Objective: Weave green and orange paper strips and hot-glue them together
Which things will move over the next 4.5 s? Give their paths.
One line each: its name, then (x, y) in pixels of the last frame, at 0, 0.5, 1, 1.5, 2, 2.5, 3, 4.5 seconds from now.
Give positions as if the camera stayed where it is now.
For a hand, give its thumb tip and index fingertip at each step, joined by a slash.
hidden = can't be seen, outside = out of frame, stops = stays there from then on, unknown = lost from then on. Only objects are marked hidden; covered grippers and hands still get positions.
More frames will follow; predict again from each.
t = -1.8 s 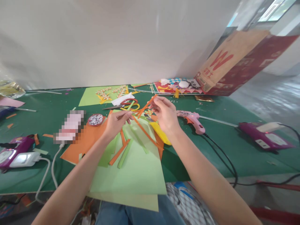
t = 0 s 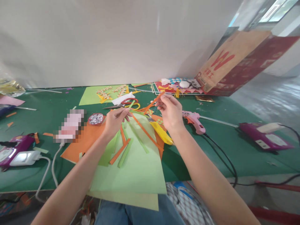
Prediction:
folded orange paper strip: (153, 103) (152, 104) (150, 105) (150, 106) (147, 110) (149, 111) (147, 111) (135, 115)
left hand: (130, 108)/(132, 113) (130, 108)/(132, 112) (130, 108)/(132, 112) (130, 108)/(132, 112) (128, 107)/(131, 112) (125, 106)/(129, 108) (128, 108)/(133, 109) (128, 106)/(128, 109)
right hand: (160, 97)/(161, 98) (159, 98)/(160, 98) (158, 98)/(159, 99) (157, 99)/(157, 100) (151, 102)/(151, 104) (149, 105)/(151, 107) (150, 104)/(151, 106) (139, 108)/(137, 106)

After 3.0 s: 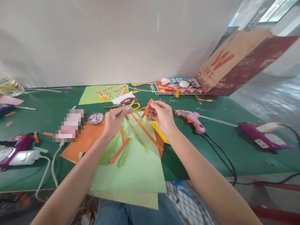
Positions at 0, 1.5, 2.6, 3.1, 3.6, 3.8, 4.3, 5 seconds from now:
folded orange paper strip: (147, 110) (135, 114) (135, 118) (134, 112) (132, 111) (129, 112) (124, 122) hidden
left hand: (128, 108)/(132, 109) (128, 105)/(128, 109) (133, 110)/(132, 116) (138, 112)/(139, 114) (140, 121)/(137, 114) (136, 120)/(136, 112) (132, 106)/(130, 117) (134, 108)/(133, 117)
right hand: (150, 104)/(151, 106) (138, 107)/(137, 105) (133, 114)/(133, 123) (134, 113)/(130, 116) (133, 113)/(133, 118) (135, 112)/(136, 117) (134, 114)/(139, 119) (133, 112)/(139, 121)

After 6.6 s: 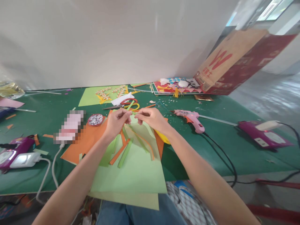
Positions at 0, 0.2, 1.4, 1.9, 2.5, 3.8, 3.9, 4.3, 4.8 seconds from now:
woven green and orange paper strips: (132, 114) (132, 114) (133, 114) (132, 113) (130, 113) (121, 115) stops
left hand: (131, 112)/(131, 118) (133, 113)/(132, 119) (137, 114)/(135, 125) (129, 111)/(131, 122) (126, 108)/(129, 118) (110, 102)/(116, 106) stops
right hand: (133, 114)/(138, 121) (135, 114)/(136, 118) (135, 115)/(136, 117) (134, 114)/(135, 117) (135, 116)/(132, 114) (125, 137)/(121, 141) (124, 138)/(122, 141) (127, 136)/(121, 140) (125, 136)/(124, 138)

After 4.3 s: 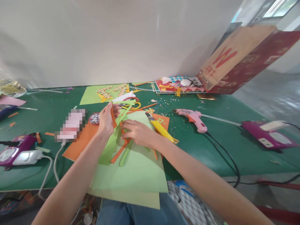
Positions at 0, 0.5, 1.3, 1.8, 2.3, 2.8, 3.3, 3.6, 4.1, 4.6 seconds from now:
woven green and orange paper strips: (122, 114) (122, 114) (126, 113) (127, 113) (129, 113) (130, 112) (131, 113) (133, 114) stops
folded orange paper strip: (124, 134) (124, 132) (151, 106) (157, 100) (149, 104) (149, 103) (140, 108) (133, 117) (134, 113) (132, 116)
left hand: (112, 101)/(117, 105) (112, 99)/(117, 105) (121, 102)/(125, 109) (127, 105)/(129, 113) (131, 105)/(134, 115) (130, 106)/(133, 117) (132, 108)/(132, 118) (133, 110)/(134, 121) (131, 109)/(132, 122) (135, 109)/(133, 120)
right hand: (128, 134)/(122, 138) (126, 134)/(125, 137) (150, 100)/(151, 104) (162, 93)/(162, 94) (151, 99)/(154, 98) (150, 100)/(152, 100) (136, 109)/(139, 112) (133, 112)/(137, 115) (140, 105)/(139, 104) (137, 109)/(138, 112)

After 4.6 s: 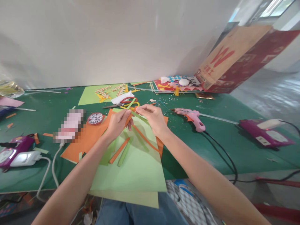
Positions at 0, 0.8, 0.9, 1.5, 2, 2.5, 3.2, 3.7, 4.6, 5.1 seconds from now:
folded orange paper strip: (130, 116) (128, 117) (128, 117) (127, 123) (127, 119) (128, 118) hidden hidden hidden (128, 121)
right hand: (136, 109)/(136, 112) (133, 113)/(130, 109) (133, 113)/(130, 108) (134, 111)/(130, 108) (135, 112)/(129, 109) (134, 113)/(130, 109) (136, 111)/(132, 110) stops

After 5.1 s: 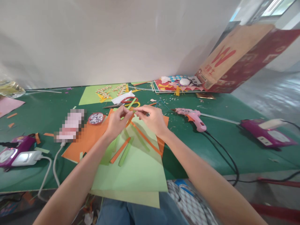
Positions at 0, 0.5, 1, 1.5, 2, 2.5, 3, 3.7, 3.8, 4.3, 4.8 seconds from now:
left hand: (133, 112)/(129, 116) (133, 111)/(128, 116) (134, 111)/(129, 116) (136, 112)/(130, 116) (135, 111)/(130, 116) (135, 113)/(132, 114) (134, 112)/(133, 115) (136, 113)/(134, 115) (136, 112)/(134, 115) (132, 110)/(128, 113) (128, 106)/(124, 111)
right hand: (136, 112)/(131, 111) (136, 112)/(132, 110) (136, 112)/(135, 114) (133, 114)/(136, 115) (133, 113)/(136, 115) (135, 114)/(136, 115) (135, 114)/(134, 115) (135, 115)/(132, 116) (135, 115)/(132, 117) (131, 118)/(134, 121) (127, 120)/(133, 122)

